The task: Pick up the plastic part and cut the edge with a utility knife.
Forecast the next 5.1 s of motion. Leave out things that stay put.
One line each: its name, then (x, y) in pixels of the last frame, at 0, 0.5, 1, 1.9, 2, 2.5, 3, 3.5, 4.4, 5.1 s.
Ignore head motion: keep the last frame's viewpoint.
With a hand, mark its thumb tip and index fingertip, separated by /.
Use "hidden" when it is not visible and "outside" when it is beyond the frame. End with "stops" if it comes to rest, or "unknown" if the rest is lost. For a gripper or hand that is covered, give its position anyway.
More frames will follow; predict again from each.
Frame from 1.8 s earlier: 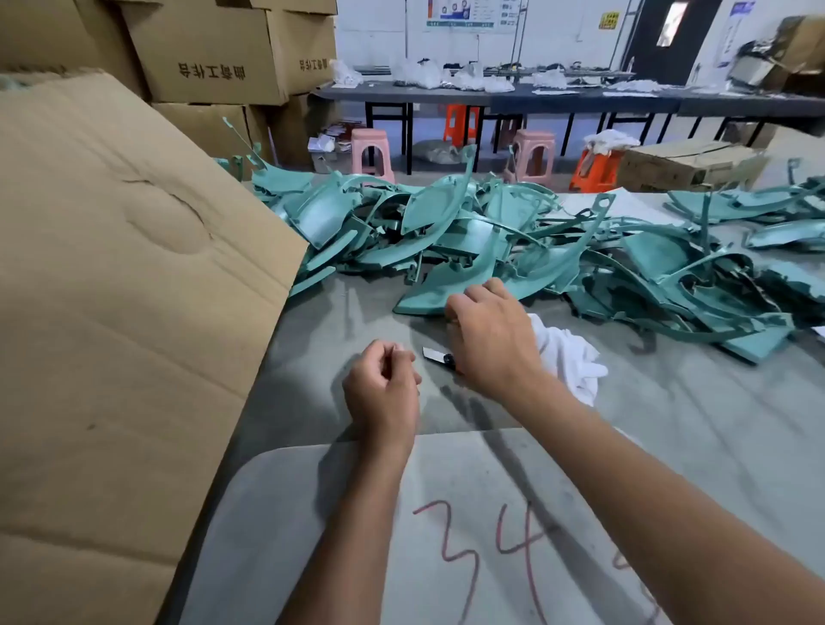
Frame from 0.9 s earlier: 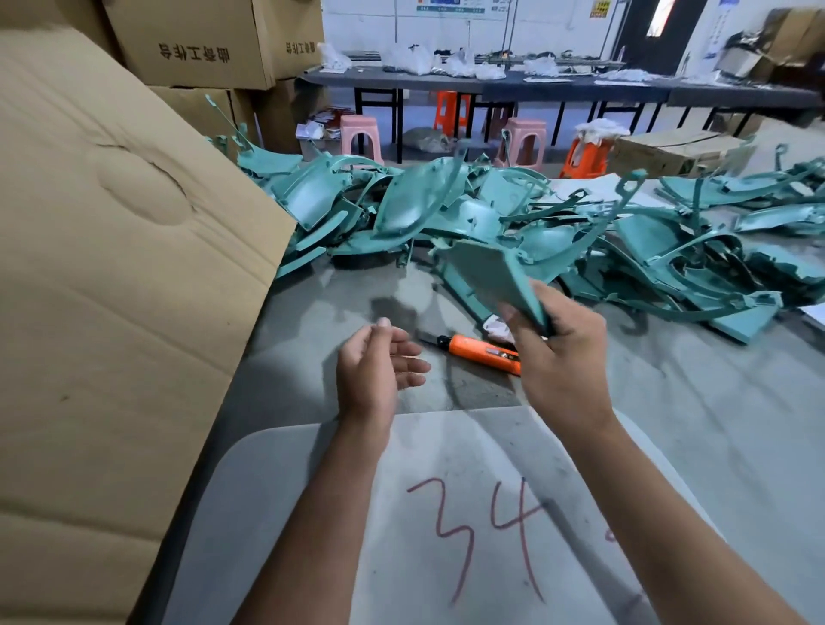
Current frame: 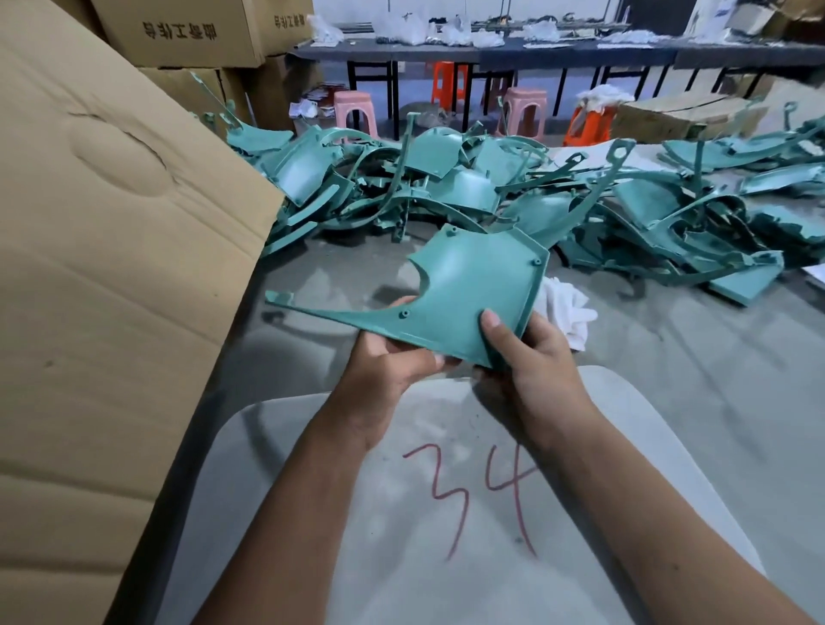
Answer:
teal plastic part: (467, 294) (425, 356) (406, 387) (383, 367) (391, 377) (402, 381) (397, 384) (403, 381) hidden hidden
orange utility knife: (468, 310) (495, 325) (496, 293) (459, 326) (473, 315) (464, 321) (458, 311) (460, 314) (466, 299) (440, 321)
left hand: (447, 354)/(446, 313) (386, 308)/(390, 309) (376, 311)/(389, 330) (391, 313)/(394, 339) (395, 315)/(398, 335) (386, 310)/(398, 340) (381, 306)/(396, 337) (376, 305)/(382, 338) unknown
right hand: (486, 316)/(473, 308) (515, 338)/(511, 318) (509, 313)/(498, 325) (470, 338)/(463, 332) (483, 328)/(477, 322) (474, 336)/(469, 333) (474, 325)/(470, 329) (478, 330)/(470, 329) (485, 318)/(479, 313) (455, 337)/(454, 335)

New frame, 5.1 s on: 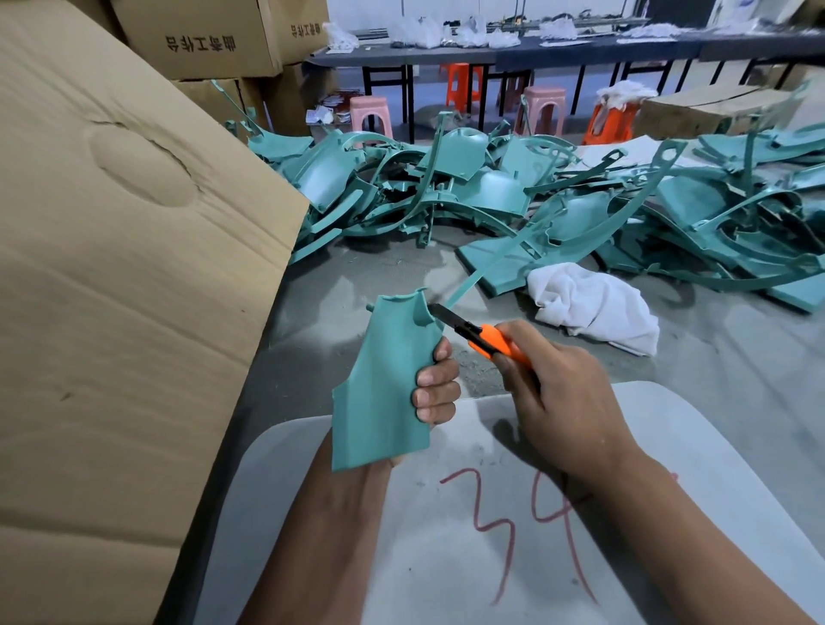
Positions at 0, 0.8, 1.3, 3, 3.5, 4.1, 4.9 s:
teal plastic part: hidden hidden hidden hidden hidden (401, 401) (421, 391)
orange utility knife: (494, 341) (581, 292) (532, 303) (465, 356) (467, 357) (493, 340) (500, 366)
right hand: (495, 352)/(493, 349) (587, 307)/(587, 279) (530, 320)/(526, 300) (475, 358)/(454, 345) (471, 362)/(451, 350) (493, 350)/(478, 339) (498, 375)/(483, 379)

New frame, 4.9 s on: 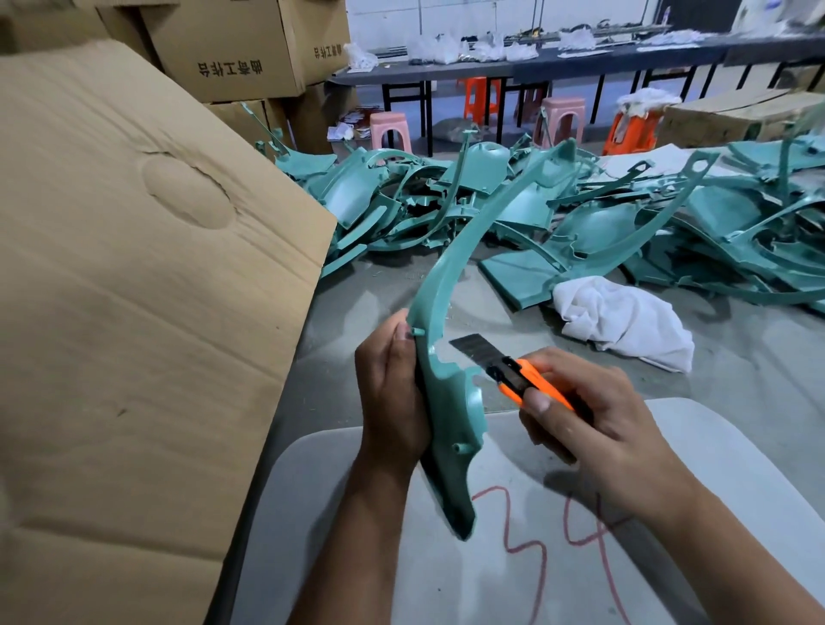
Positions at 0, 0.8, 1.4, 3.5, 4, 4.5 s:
teal plastic part: (449, 406) (441, 404) (442, 400) (440, 402) (438, 400) (431, 395)
orange utility knife: (528, 381) (508, 393) (536, 390) (513, 378) (517, 369) (522, 361)
left hand: (405, 321)/(419, 359) (377, 311)/(394, 347) (379, 313)/(390, 349) (417, 336)/(433, 362) (432, 345)/(446, 368) (414, 340)/(434, 354)
right hand: (527, 391)/(512, 395) (511, 397)/(499, 404) (540, 393)/(527, 408) (508, 384)/(495, 388) unknown

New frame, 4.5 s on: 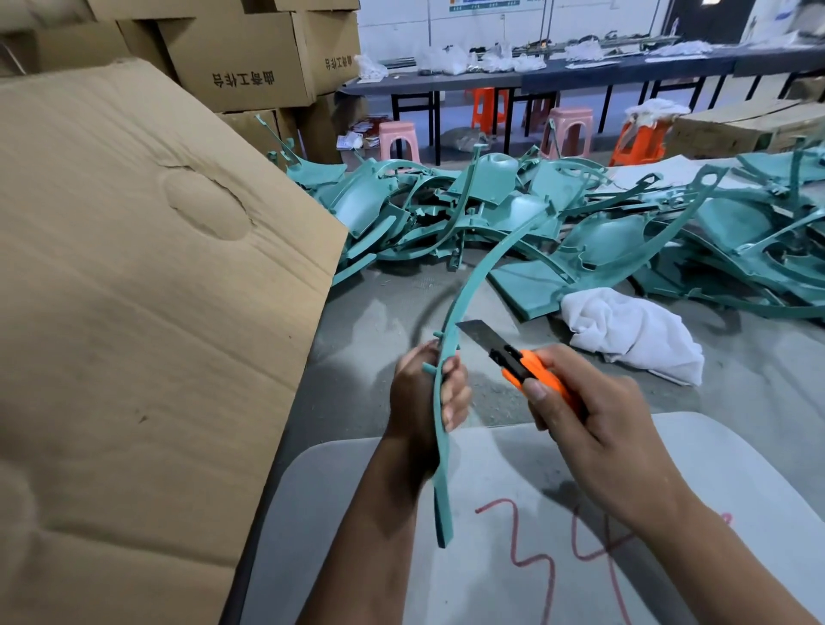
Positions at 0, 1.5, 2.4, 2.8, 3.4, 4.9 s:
teal plastic part: (440, 406) (425, 397) (425, 404) (425, 406) (413, 390) (419, 366)
orange utility knife: (531, 374) (513, 408) (531, 384) (530, 386) (518, 433) (510, 417)
left hand: (423, 350)/(442, 365) (394, 359)/(389, 370) (374, 349)/(386, 374) (386, 353)/(390, 374) (358, 354)/(380, 357) (373, 348)/(396, 364)
right hand: (531, 378)/(525, 391) (512, 405)/(501, 408) (528, 388)/(519, 386) (525, 393)/(515, 390) (507, 432)/(499, 439) (504, 417)/(497, 425)

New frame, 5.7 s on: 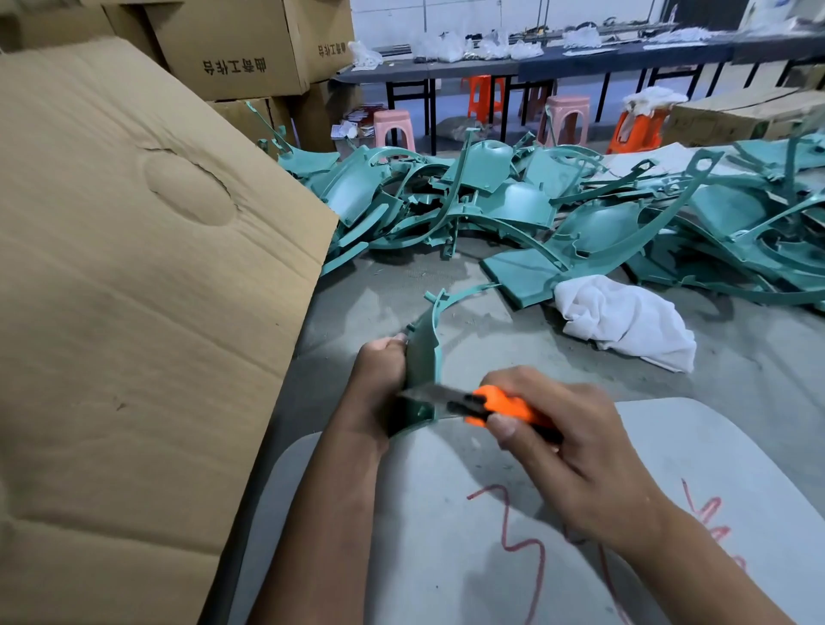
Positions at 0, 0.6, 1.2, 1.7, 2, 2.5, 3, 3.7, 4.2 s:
teal plastic part: (421, 354) (420, 366) (449, 305) (430, 309) (426, 302) (428, 309) (437, 319) (466, 336) (523, 291)
orange utility knife: (500, 406) (557, 347) (515, 379) (532, 359) (510, 378) (545, 342) (572, 338) (611, 314) (623, 335)
left hand: (402, 352)/(420, 356) (373, 328)/(392, 343) (408, 311)/(395, 300) (392, 307)/(371, 294) (387, 305)/(368, 295) (389, 308)/(369, 296) (394, 313)/(373, 296) (422, 310)/(414, 296) (491, 328)/(497, 306)
right hand: (494, 402)/(484, 406) (553, 353)/(550, 366) (512, 384)/(537, 404) (531, 366)/(553, 388) (505, 384)/(526, 399) (536, 348)/(553, 371) (569, 344)/(589, 366) (593, 320)/(603, 354) (572, 329)/(599, 341)

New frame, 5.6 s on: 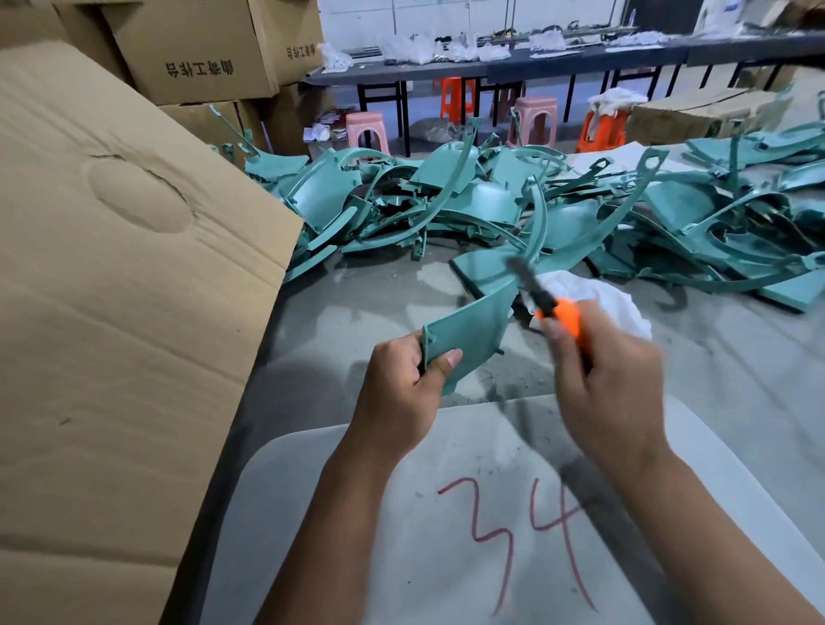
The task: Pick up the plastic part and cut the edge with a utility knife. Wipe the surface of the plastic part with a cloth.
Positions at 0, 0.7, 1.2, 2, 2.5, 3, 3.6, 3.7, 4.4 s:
teal plastic part: (467, 332) (400, 339) (379, 348) (391, 340) (407, 332) (371, 312) (369, 313) (372, 319) (435, 346)
orange utility knife: (561, 314) (555, 320) (629, 307) (601, 307) (572, 321) (543, 345) (525, 386) stops
white cloth: (596, 302) (596, 302) (596, 302) (596, 302) (596, 302) (596, 302) (552, 298) (549, 300) (434, 331)
left hand: (451, 350)/(455, 343) (360, 364)/(385, 341) (337, 370)/(339, 361) (346, 358)/(352, 355) (338, 336)/(370, 337) (337, 341)/(341, 330) (322, 307)/(329, 296) (328, 308)/(341, 301) (393, 310)/(392, 333)
right hand: (550, 315)/(560, 344) (540, 320)/(561, 356) (625, 305)/(635, 341) (594, 310)/(603, 343) (564, 326)/(583, 359) (528, 343)/(551, 360) (541, 317)/(573, 292) (545, 324)/(564, 294) (466, 324)/(444, 316)

